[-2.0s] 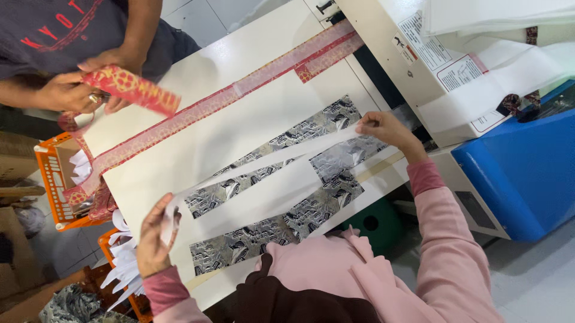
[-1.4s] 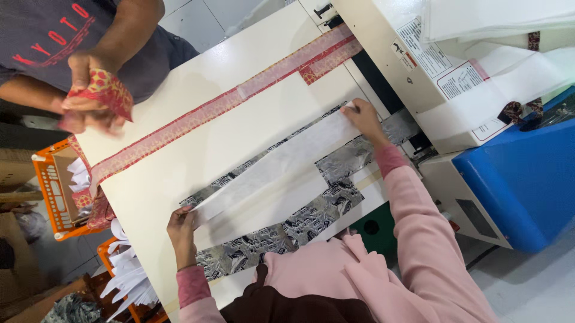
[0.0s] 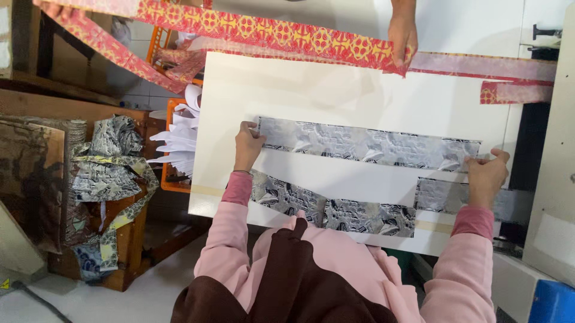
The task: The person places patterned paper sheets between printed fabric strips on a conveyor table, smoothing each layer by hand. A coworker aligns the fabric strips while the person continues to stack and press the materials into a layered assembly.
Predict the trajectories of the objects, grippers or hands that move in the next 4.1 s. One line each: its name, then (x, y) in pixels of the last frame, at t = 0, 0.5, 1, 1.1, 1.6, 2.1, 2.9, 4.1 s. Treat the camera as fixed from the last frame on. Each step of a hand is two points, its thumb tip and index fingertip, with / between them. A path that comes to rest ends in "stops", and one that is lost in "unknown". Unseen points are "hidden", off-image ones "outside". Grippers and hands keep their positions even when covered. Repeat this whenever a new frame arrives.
white interfacing strip: (367, 145) (366, 150) (369, 174) (386, 176) (414, 179) (441, 205) stops
grey patterned fabric strip: (367, 145) (367, 151) (373, 176) (390, 179) (417, 181) (441, 205) stops
grey patterned fabric strip: (323, 213) (323, 213) (323, 213) (323, 213) (323, 213) (323, 213) (307, 228) (351, 235)
left hand: (265, 136)/(254, 125) (260, 139)/(247, 126) (261, 162)/(259, 148) (271, 164)/(270, 149) (301, 169)/(302, 152) (313, 199)/(317, 182) (276, 208)/(282, 191) (352, 226)/(362, 216)
right hand: (466, 158)/(495, 149) (461, 161)/(487, 154) (388, 157)/(425, 155) (400, 154)/(441, 156) (437, 153)/(483, 164) (403, 192)/(427, 185) (384, 208)/(388, 205) outside

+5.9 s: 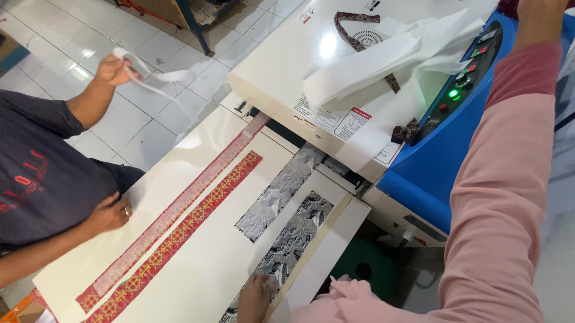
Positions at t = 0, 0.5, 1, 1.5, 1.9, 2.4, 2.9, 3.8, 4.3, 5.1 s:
grey patterned fabric strip: (283, 256) (257, 281) (257, 281) (257, 281) (257, 281) (257, 281) (257, 281) (257, 281) (257, 275) (285, 241)
white interfacing strip: hidden (342, 98) (284, 250) (254, 269) (258, 257) (279, 261) (280, 272) (283, 251) (282, 268) (299, 238)
left hand: (272, 287)/(267, 277) (294, 242)/(250, 213) (268, 259)/(265, 250) (184, 298)/(183, 296) outside outside outside outside outside (274, 313)/(259, 301)

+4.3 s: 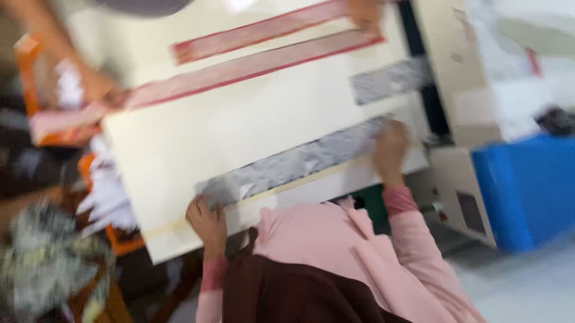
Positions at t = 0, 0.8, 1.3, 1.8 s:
grey patterned fabric strip: (295, 164) (338, 151) (350, 144) (344, 137)
white interfacing strip: (295, 164) (324, 149) (335, 145) (340, 139)
left hand: (220, 202)/(207, 195) (267, 193)/(260, 177) (280, 190)/(274, 173) (288, 183)/(279, 167)
right hand: (378, 132)/(388, 121) (375, 112)/(416, 105) (379, 107)/(421, 102) (350, 133)/(378, 114)

